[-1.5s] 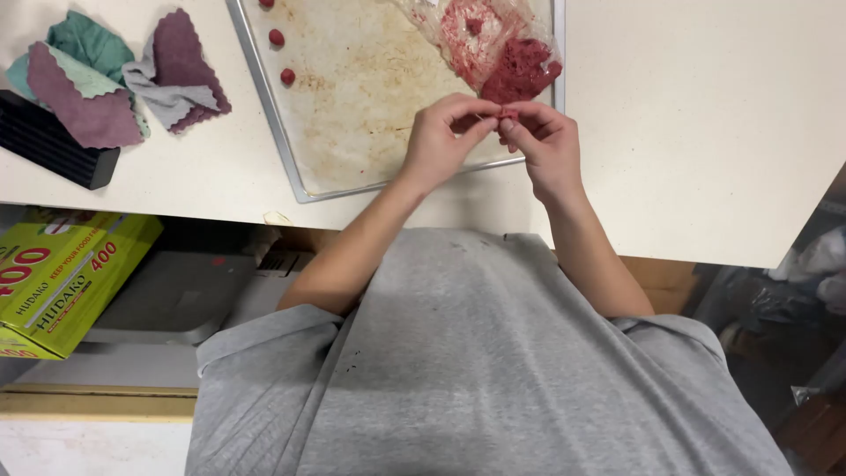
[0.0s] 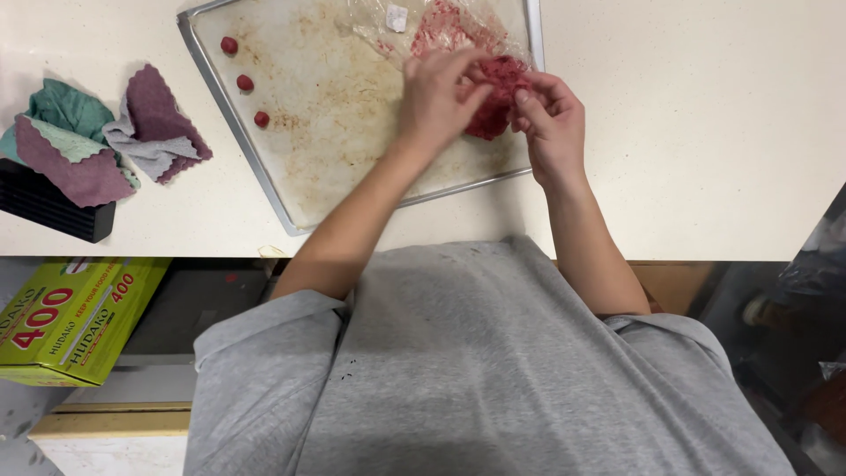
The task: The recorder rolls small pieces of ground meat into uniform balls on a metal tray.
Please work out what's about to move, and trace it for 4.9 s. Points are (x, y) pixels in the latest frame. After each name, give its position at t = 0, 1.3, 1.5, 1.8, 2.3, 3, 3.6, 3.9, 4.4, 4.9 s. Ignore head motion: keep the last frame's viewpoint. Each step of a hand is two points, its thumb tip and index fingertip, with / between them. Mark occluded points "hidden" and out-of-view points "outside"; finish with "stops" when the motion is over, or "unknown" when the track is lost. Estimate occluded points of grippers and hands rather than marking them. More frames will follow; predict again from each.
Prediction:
small red meatball: (518, 85) (412, 230) (383, 232) (332, 233) (298, 251) (369, 270) (435, 288) (434, 277) (391, 282) hidden
left hand: (493, 89)/(491, 64) (353, 183)/(399, 150) (341, 194)/(389, 166) (279, 190)/(331, 160) (255, 186)/(313, 157) (295, 216)/(320, 152) (412, 278)/(425, 200) (410, 251)/(424, 186) (346, 243)/(368, 169) (290, 282)/(258, 190)
right hand: (520, 94)/(520, 80) (413, 241)/(410, 227) (388, 241)/(395, 217) (345, 258)/(331, 236) (287, 269)/(289, 231) (314, 387)/(308, 283) (463, 319)/(465, 201) (475, 327)/(446, 207) (428, 348)/(408, 224) (336, 355)/(319, 233)

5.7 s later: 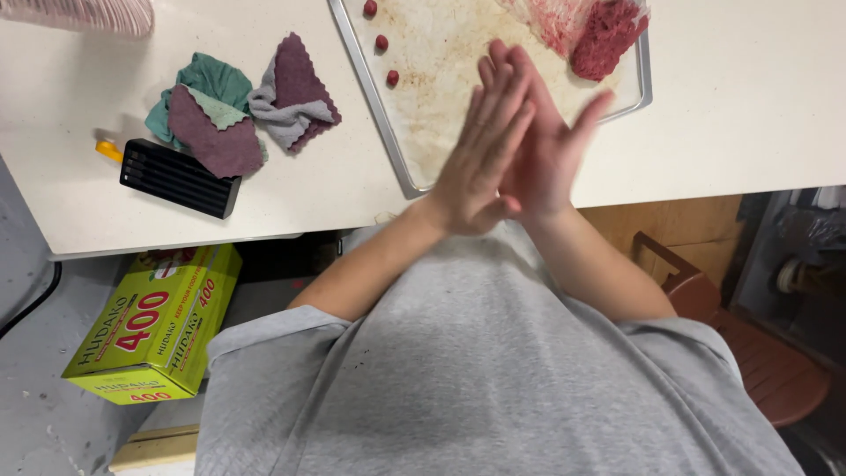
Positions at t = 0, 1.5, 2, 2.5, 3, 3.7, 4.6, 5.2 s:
small red meatball: hidden (500, 139) (509, 136) (463, 92) (438, 85) (499, 126) hidden hidden
left hand: (516, 202)/(520, 108) (500, 148)/(502, 122) (516, 154)/(518, 116) (475, 103)/(469, 83) (450, 95)/(444, 75) (503, 134)/(501, 106) (527, 168)/(522, 61) (532, 154)/(493, 63)
right hand: (612, 109)/(508, 53) (527, 134)/(508, 124) (519, 138)/(516, 120) (561, 75)/(558, 72) (582, 69)/(615, 26) (546, 84)/(487, 75) (552, 101)/(493, 53) (582, 78)/(482, 48)

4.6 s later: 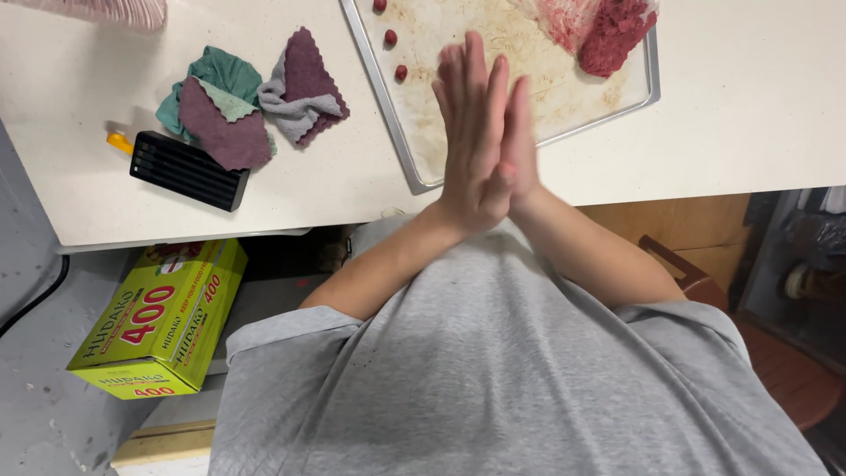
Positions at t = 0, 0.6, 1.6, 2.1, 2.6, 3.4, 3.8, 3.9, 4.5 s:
left hand: (501, 166)/(495, 66) (517, 156)/(480, 69) (391, 73)/(395, 21) (386, 84)/(448, 47) (395, 79)/(454, 51) (406, 75)/(469, 43) (421, 113)/(445, 55) (406, 87)/(458, 53) (366, 80)/(409, 38)
right hand: (527, 104)/(475, 59) (555, 82)/(464, 54) (484, 141)/(448, 131) (444, 146)/(441, 134) (445, 151)/(446, 127) (422, 159)/(422, 74) (430, 158)/(432, 63) (442, 145)/(450, 63) (428, 209)/(416, 115)

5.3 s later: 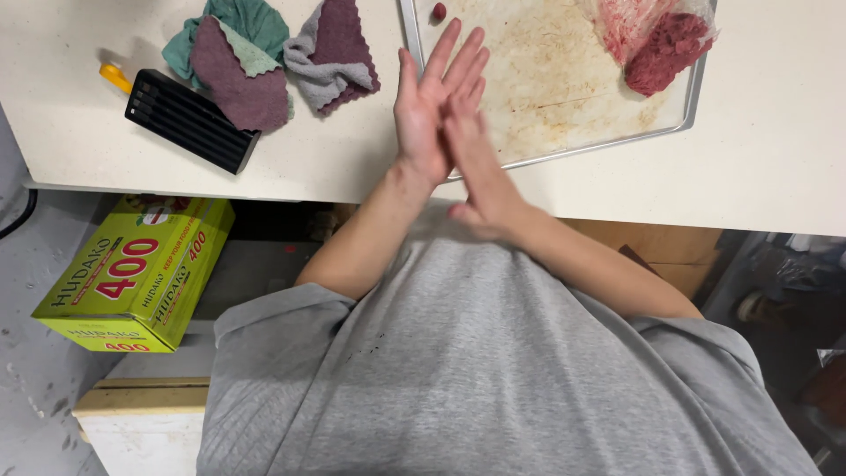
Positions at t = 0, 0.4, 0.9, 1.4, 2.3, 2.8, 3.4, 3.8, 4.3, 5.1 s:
small red meatball: hidden hidden hidden hidden (445, 124) (448, 134) (451, 144) (460, 103) (447, 85) (443, 87)
left hand: (401, 55)/(459, 20) (393, 50)/(447, 14) (395, 51)/(450, 16) (405, 50)/(458, 11) (382, 41)/(444, 4) (408, 58)/(463, 18) (401, 55)/(464, 30) (355, 68)/(399, 49) (333, 62)/(376, 41) (448, 108)/(435, 71)
right hand: (457, 205)/(453, 111) (451, 203)/(455, 114) (456, 209)/(452, 121) (457, 210)/(441, 117) (461, 223)/(454, 126) (463, 225)/(450, 132) (451, 157)/(460, 100) (454, 108)/(460, 75) (449, 96)/(451, 61) (460, 115)/(474, 67)

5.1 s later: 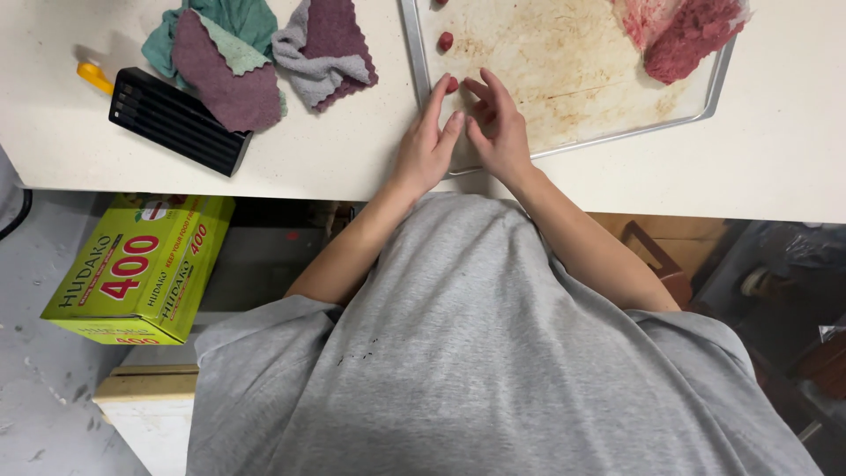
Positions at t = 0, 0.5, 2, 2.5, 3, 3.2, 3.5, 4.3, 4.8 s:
small red meatball: hidden hidden hidden hidden (624, 137) (567, 167) (526, 171) (554, 198) (594, 219)
left hand: (459, 115)/(445, 74) (469, 108)/(464, 72) (510, 124)/(515, 107) (502, 140)/(505, 124) (560, 124)/(582, 95) (559, 103)/(616, 83) (499, 90)/(561, 73) (528, 112)/(609, 94) (602, 145)/(644, 88)
right hand: (470, 118)/(486, 69) (473, 117)/(488, 70) (706, 52)/(709, 30) (717, 57)/(707, 47) (648, 136)/(637, 121) (578, 172)/(577, 154) (537, 198)/(531, 179) (601, 238)/(601, 202) (646, 307)/(666, 196)

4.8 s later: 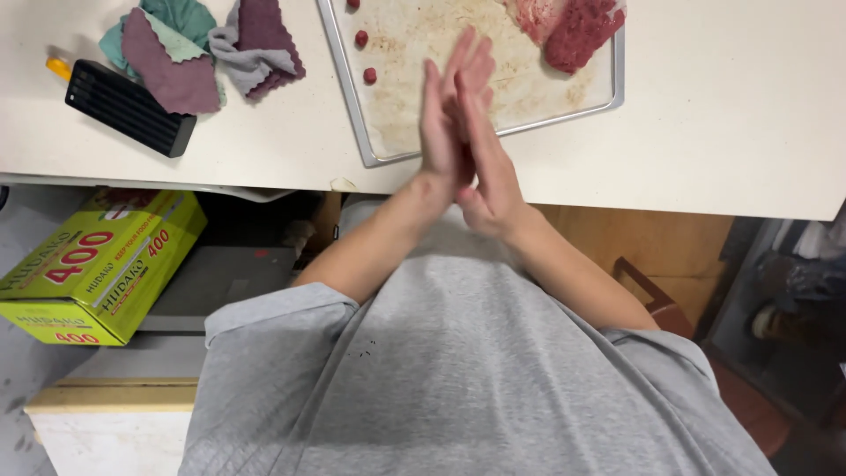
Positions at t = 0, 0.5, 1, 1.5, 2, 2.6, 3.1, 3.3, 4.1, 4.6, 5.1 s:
small red meatball: (410, 126) (476, 150) hidden hidden hidden hidden hidden hidden (362, 77) (354, 81) (354, 81)
left hand: (427, 66)/(470, 26) (424, 78)/(450, 30) (392, 96)/(391, 13) (371, 177)/(389, 86) (447, 179)/(464, 80) (457, 153)/(450, 64) (493, 158)/(485, 64) (485, 130)/(473, 38) (328, 101)/(310, 56) (366, 105)/(357, 83) (335, 107)/(341, 88)
right hand: (463, 197)/(469, 93) (492, 145)/(476, 55) (438, 118)/(400, 86) (429, 90)/(381, 34) (419, 115)/(365, 44) (491, 83)/(420, 54) (509, 152)/(502, 64) (455, 84)/(406, 55) (426, 65)/(409, 62) (447, 67)/(424, 69) (566, 39)/(567, 15)

